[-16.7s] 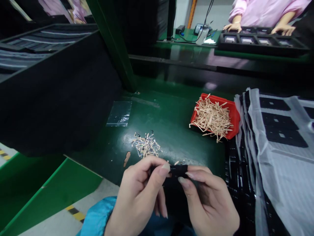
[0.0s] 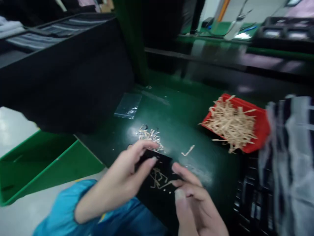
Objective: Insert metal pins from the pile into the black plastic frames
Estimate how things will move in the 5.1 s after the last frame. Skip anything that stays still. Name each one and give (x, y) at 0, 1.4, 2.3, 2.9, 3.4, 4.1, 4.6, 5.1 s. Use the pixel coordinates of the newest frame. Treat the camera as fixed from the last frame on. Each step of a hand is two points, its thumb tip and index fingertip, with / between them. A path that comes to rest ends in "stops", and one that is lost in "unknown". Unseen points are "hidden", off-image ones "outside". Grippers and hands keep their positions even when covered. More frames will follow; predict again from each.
black plastic frame: (159, 184) (164, 183) (166, 180) (162, 183) (160, 180) (162, 193) (156, 194) (158, 198)
left hand: (231, 164)/(228, 150) (196, 161)/(204, 172) (194, 153)/(200, 169) (195, 158)/(198, 172) (208, 164)/(198, 169) (202, 198)/(203, 201) (199, 186)/(202, 230) unknown

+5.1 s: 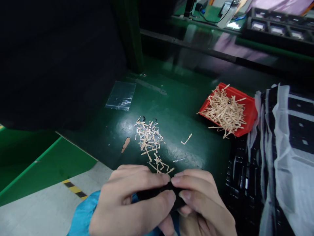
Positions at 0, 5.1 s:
black plastic frame: (169, 194) (187, 198)
right hand: (230, 183)/(225, 202) (245, 188)/(237, 207)

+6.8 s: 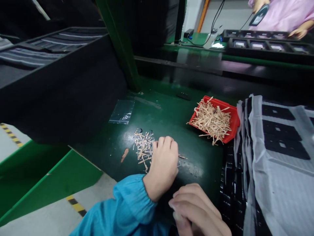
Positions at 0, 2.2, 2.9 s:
L-shaped metal pin: (182, 157) (165, 193) hidden
left hand: (210, 151)/(218, 154) (209, 197)/(194, 132) outside

